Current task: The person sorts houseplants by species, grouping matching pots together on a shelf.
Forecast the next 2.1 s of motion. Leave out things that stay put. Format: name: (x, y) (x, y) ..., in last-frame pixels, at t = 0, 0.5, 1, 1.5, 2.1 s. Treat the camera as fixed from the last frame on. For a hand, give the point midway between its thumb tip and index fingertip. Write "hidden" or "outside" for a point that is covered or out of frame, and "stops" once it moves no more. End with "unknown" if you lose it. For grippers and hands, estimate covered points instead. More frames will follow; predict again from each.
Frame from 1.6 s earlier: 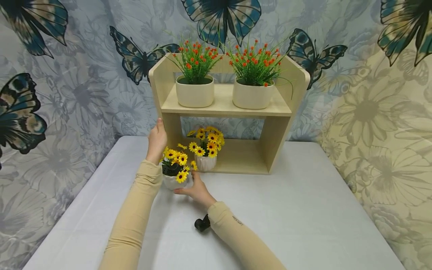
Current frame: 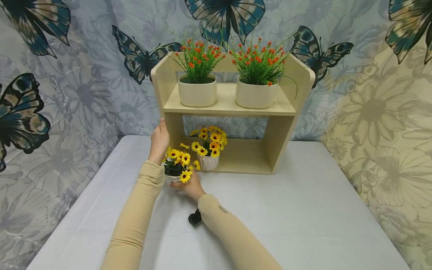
yellow daisies in white pot: (177, 170) (183, 173) (201, 180) (226, 170) (246, 154)
right hand: (180, 174) (187, 179) (208, 185) (233, 173) (250, 159)

